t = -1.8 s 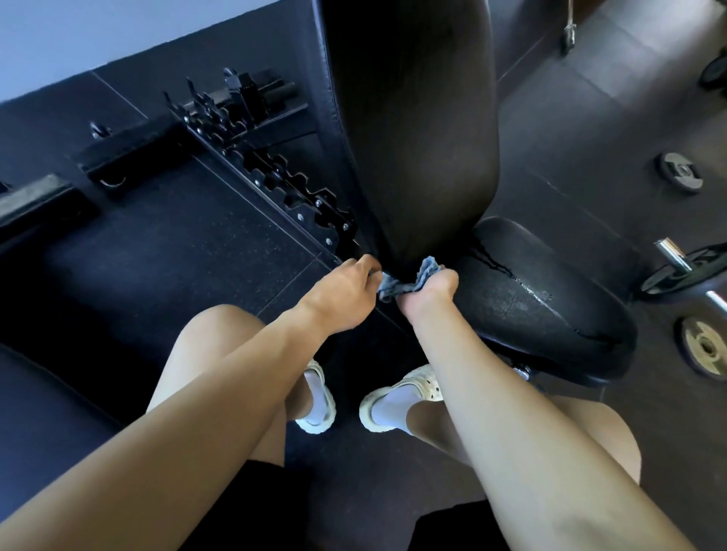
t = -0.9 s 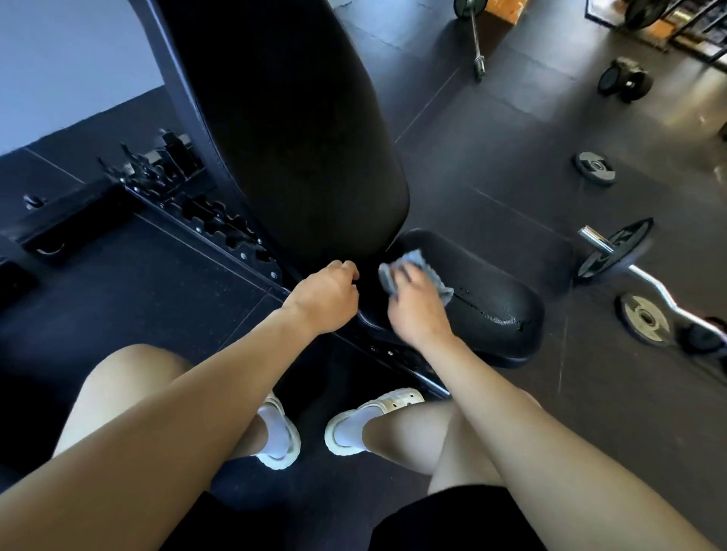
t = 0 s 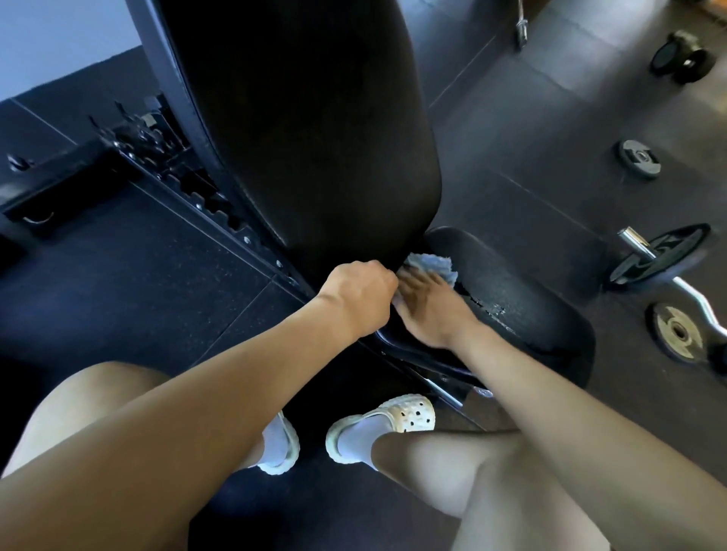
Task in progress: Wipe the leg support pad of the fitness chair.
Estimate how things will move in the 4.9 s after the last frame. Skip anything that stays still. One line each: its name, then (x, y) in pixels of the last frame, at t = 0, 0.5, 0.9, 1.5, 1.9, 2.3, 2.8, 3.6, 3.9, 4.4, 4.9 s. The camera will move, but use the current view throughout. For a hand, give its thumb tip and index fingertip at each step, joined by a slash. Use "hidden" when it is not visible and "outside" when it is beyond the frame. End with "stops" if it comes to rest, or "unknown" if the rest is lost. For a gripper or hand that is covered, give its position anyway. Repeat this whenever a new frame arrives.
light blue rag: (427, 270) (436, 262) (458, 236) (464, 235) (487, 239) (447, 247) (402, 293) (391, 299) (395, 319) (428, 332) (439, 332)
left hand: (380, 287)/(380, 284) (388, 274)/(390, 274) (396, 265)/(405, 260) (408, 258)/(410, 260) (400, 266)/(408, 268) (384, 297)/(392, 299) (345, 318)/(357, 320) (329, 331)/(341, 331) (355, 333)/(366, 328) (374, 338)/(382, 336) (401, 335)/(408, 330)
right hand: (397, 293)/(393, 278) (407, 282)/(404, 259) (419, 253)/(421, 235) (434, 263)/(436, 238) (435, 227)/(434, 224) (403, 272)/(399, 263) (378, 332)/(371, 316) (369, 349)/(367, 344) (413, 383)/(398, 379) (427, 387)/(404, 371) (431, 379)/(408, 358)

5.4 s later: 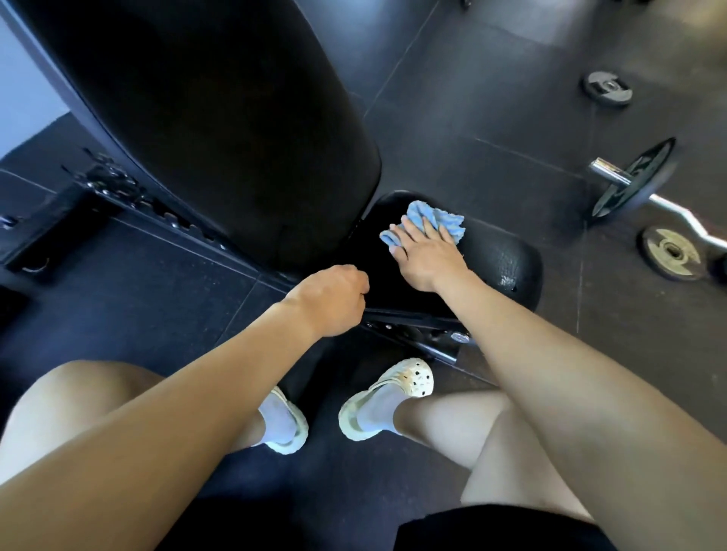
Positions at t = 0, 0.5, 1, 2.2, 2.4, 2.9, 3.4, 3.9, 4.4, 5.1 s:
light blue rag: (427, 223) (415, 254) (403, 244) (404, 184) (422, 187) (468, 209) (464, 209) (442, 240) (441, 243) (419, 285)
left hand: (357, 291)/(364, 286) (362, 277)/(369, 267) (366, 274)/(367, 279) (371, 255)/(366, 253) (377, 254)/(372, 250) (411, 248)/(409, 233) (408, 254)/(407, 236) (392, 273)/(396, 263) (387, 274)/(395, 261) (355, 308)/(362, 298)
right hand: (397, 247)/(395, 226) (398, 280)/(386, 256) (382, 286)/(371, 258) (407, 182)/(415, 195) (424, 182)/(429, 200) (472, 210)/(471, 215) (472, 216)/(474, 218) (427, 279)/(417, 251) (426, 287)/(413, 259) (405, 314)/(395, 293)

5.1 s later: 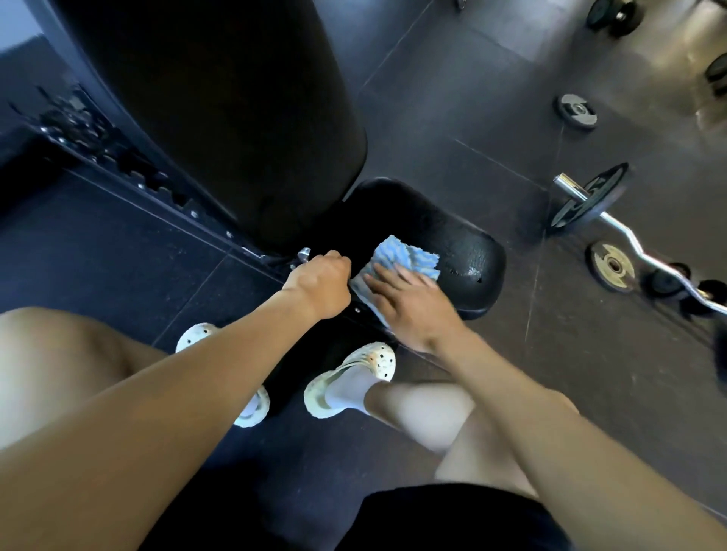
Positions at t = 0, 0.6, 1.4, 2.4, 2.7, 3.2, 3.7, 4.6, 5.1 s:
light blue rag: (395, 265) (353, 284) (449, 259) (458, 229) (428, 206) (463, 227) (440, 216) (462, 228) (467, 231)
left hand: (333, 281)/(339, 274) (299, 288)/(308, 272) (377, 277)/(384, 265) (405, 252)/(406, 247) (425, 253)/(427, 238) (430, 249)/(425, 238) (434, 254)/(428, 241) (417, 274)/(426, 254) (421, 276)/(429, 256)
right hand: (380, 291)/(372, 271) (382, 308)/(361, 286) (443, 275)/(440, 265) (445, 237)/(447, 217) (441, 219)/(440, 210) (471, 232)/(473, 237) (454, 211)/(456, 214) (474, 238)/(481, 221) (465, 239)/(470, 218)

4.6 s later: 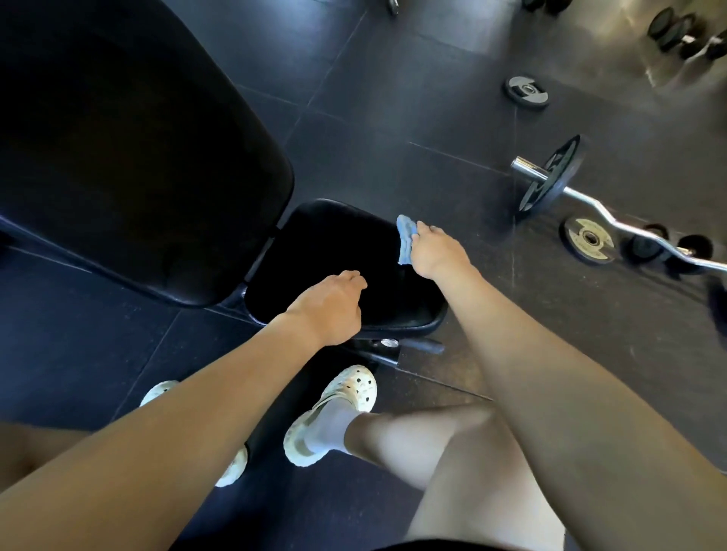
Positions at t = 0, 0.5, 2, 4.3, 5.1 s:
light blue rag: (406, 239) (408, 242) (428, 289) (415, 308) (425, 234)
left hand: (355, 300)/(365, 276) (359, 302)/(368, 278) (374, 321)/(377, 296) (309, 330)/(321, 304) (326, 295)/(329, 283)
right hand: (418, 247)/(425, 227) (407, 251)/(410, 228) (413, 318)/(441, 289) (426, 311)/(438, 324) (432, 250)/(437, 242)

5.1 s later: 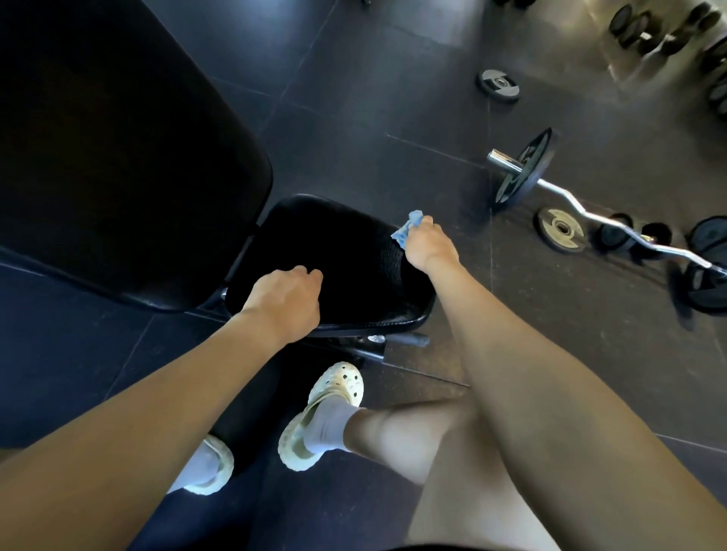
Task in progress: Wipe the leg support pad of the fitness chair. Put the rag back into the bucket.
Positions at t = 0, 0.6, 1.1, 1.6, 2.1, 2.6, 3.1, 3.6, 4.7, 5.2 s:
light blue rag: (408, 228) (418, 289) (337, 316) (234, 314) (293, 348) (305, 288) (291, 226) (317, 273) outside hidden
left hand: (310, 293)/(313, 282) (283, 335)/(301, 298) (226, 333)/(243, 298) (198, 335)/(207, 309) (218, 339)/(238, 305) (216, 309)/(232, 282) (230, 296)/(247, 277) (237, 296)/(254, 280) outside unknown
right hand: (416, 244)/(420, 236) (404, 299)/(424, 303) (292, 332)/(322, 323) (221, 319)/(208, 317) (311, 321)/(311, 316) (289, 324)/(289, 291) (292, 239)/(289, 218) (311, 298)/(305, 272) outside unknown

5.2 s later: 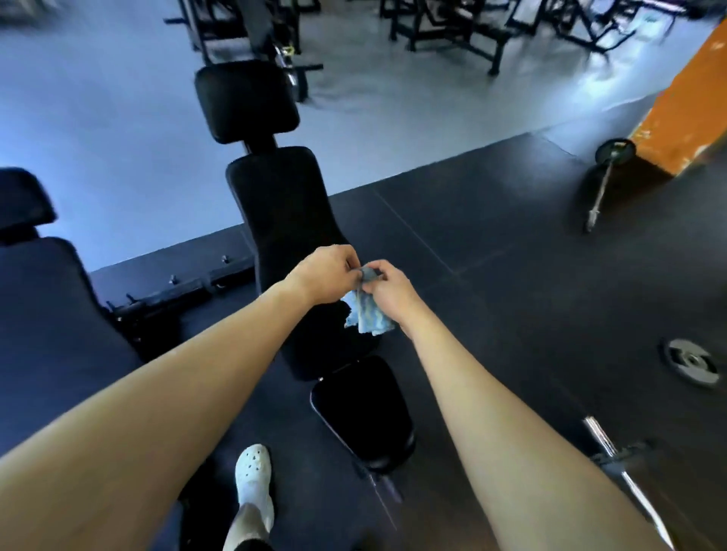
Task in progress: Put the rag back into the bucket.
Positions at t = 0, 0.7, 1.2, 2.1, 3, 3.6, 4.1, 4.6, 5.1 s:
light blue rag: (367, 304) outside hidden hidden hidden hidden hidden outside outside
left hand: (360, 270)/(357, 271) outside unknown
right hand: (367, 287)/(359, 276) outside unknown

